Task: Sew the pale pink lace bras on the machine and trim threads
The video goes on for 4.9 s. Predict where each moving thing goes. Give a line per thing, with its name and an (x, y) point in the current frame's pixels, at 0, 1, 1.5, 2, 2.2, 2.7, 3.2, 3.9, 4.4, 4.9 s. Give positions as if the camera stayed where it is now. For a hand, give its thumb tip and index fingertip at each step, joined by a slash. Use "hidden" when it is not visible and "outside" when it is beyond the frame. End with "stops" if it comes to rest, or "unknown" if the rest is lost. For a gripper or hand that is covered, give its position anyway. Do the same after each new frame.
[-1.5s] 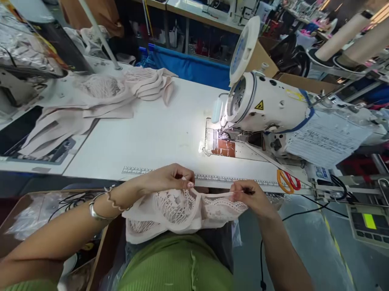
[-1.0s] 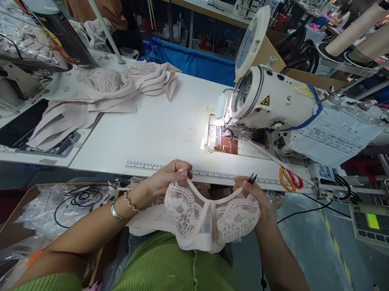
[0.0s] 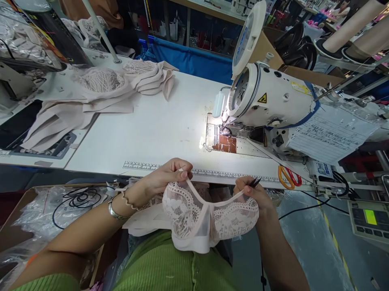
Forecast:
pale pink lace bra: (204, 220) (214, 211) (203, 204) (203, 202) (205, 200) (207, 201) (224, 210) (229, 212) (236, 212) (231, 215)
small black thread snips: (254, 184) (241, 210) (259, 217) (266, 207) (264, 205) (265, 198) (265, 205) (271, 198) (273, 197) (269, 201)
left hand: (192, 176)/(172, 176) (221, 191)/(220, 193) (208, 183)/(206, 182) (199, 179)/(197, 179) (199, 178)/(197, 179) (201, 177)/(199, 177) (229, 215)/(238, 196) (235, 191)/(228, 199) (238, 195)/(230, 204) (245, 196)/(243, 197)
right hand: (247, 187)/(250, 196) (230, 197)/(222, 197) (241, 215)/(241, 221) (249, 198)/(247, 204) (248, 191)/(253, 202) (252, 186)/(248, 185) (245, 201)/(250, 209) (250, 194)/(251, 199) (256, 186)/(262, 194) (247, 192)/(253, 189)

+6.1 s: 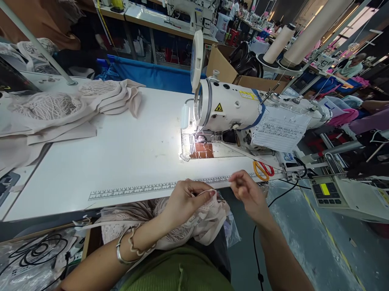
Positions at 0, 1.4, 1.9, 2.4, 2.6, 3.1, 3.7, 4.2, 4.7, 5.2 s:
pale pink lace bra: (194, 223) (167, 229) (177, 225) (172, 218) stops
small black thread snips: (241, 190) (233, 190) (208, 207) (231, 166) (247, 162) (254, 156) (232, 164) (250, 169) (232, 173) (229, 171)
pale pink elastic strip: (239, 150) (239, 150) (239, 150) (239, 150) (236, 149) (230, 166) (226, 163) (234, 162) (239, 162) (234, 165)
right hand: (236, 188)/(229, 188) (217, 194)/(220, 199) (211, 202)/(207, 205) (229, 162)/(227, 163) (243, 158)/(243, 160) (254, 155)/(254, 152) (230, 162)/(227, 164) (244, 161)/(243, 165) (233, 165)/(225, 174) (230, 162)/(229, 170)

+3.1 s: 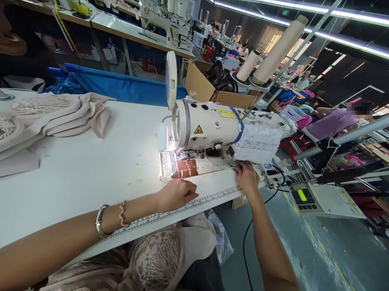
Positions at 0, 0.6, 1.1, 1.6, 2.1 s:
small black thread snips: (238, 168) (218, 181) (236, 185) (219, 194) (216, 192)
pale pink elastic strip: (216, 179) (212, 177) (219, 176) (225, 177) (220, 180)
left hand: (198, 194)/(187, 201) (213, 184)/(215, 184) (213, 176)/(209, 183) (216, 180)/(209, 185) (218, 185)/(209, 189)
right hand: (238, 167)/(238, 163) (215, 179)/(213, 181) (229, 178)/(229, 181) (219, 186)/(212, 195) (215, 182)/(215, 189)

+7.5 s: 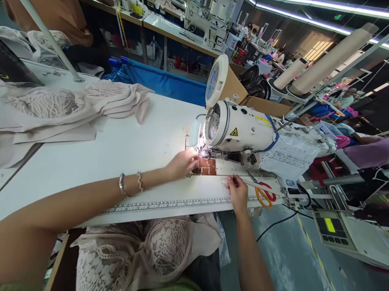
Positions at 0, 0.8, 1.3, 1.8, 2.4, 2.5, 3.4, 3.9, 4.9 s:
small black thread snips: (235, 181) (203, 178) (206, 181) (216, 179) (220, 173) (219, 174) (214, 188) stops
pale pink elastic strip: (225, 182) (192, 172) (194, 172) (202, 174) (207, 176) (210, 178) (204, 184) stops
left hand: (196, 159)/(198, 163) (182, 167)/(178, 171) (191, 164)/(185, 167) (209, 177)/(201, 180) (209, 180)/(209, 178) (208, 180)/(209, 175) (209, 184)/(208, 167) stops
right hand: (229, 176)/(228, 182) (201, 178)/(199, 178) (201, 180)/(199, 182) (206, 175)/(206, 178) (209, 169)/(209, 174) unknown

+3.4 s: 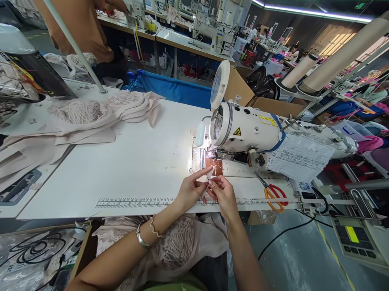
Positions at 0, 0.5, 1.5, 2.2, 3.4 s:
small black thread snips: (219, 187) (219, 188) (220, 185) (230, 190) (221, 175)
pale pink elastic strip: (209, 183) (209, 184) (210, 183) (220, 181) (216, 173)
left hand: (213, 182)/(213, 166) (213, 184)/(213, 167) (214, 182)/(211, 165) (205, 181)/(203, 175) (222, 186)/(216, 170)
right hand: (209, 179)/(211, 184) (209, 179)/(211, 184) (215, 177)/(214, 182) (223, 182)/(221, 190) (214, 175)/(215, 177)

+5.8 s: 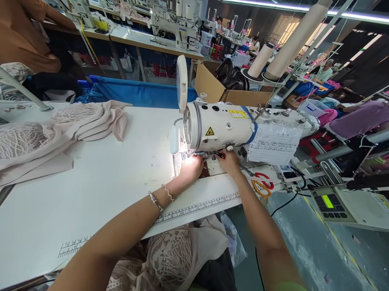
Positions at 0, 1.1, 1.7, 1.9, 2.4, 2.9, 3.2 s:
small black thread snips: (221, 155) (222, 158) (211, 162) (211, 163) (215, 159) stops
pale pink elastic strip: (210, 158) (211, 160) (204, 161) (205, 161) (203, 159) (200, 160) (200, 161)
left hand: (200, 162)/(199, 162) (202, 162)/(201, 163) (200, 164)/(200, 165) (200, 164)/(200, 166) (193, 168)/(195, 170) (188, 173)/(189, 175) (188, 173)/(189, 176)
right hand: (217, 156)/(216, 154) (220, 160)/(220, 155) (208, 163)/(206, 160) (207, 163)/(205, 161) (212, 159)/(211, 158) (209, 159)/(210, 159) (209, 159)/(210, 157)

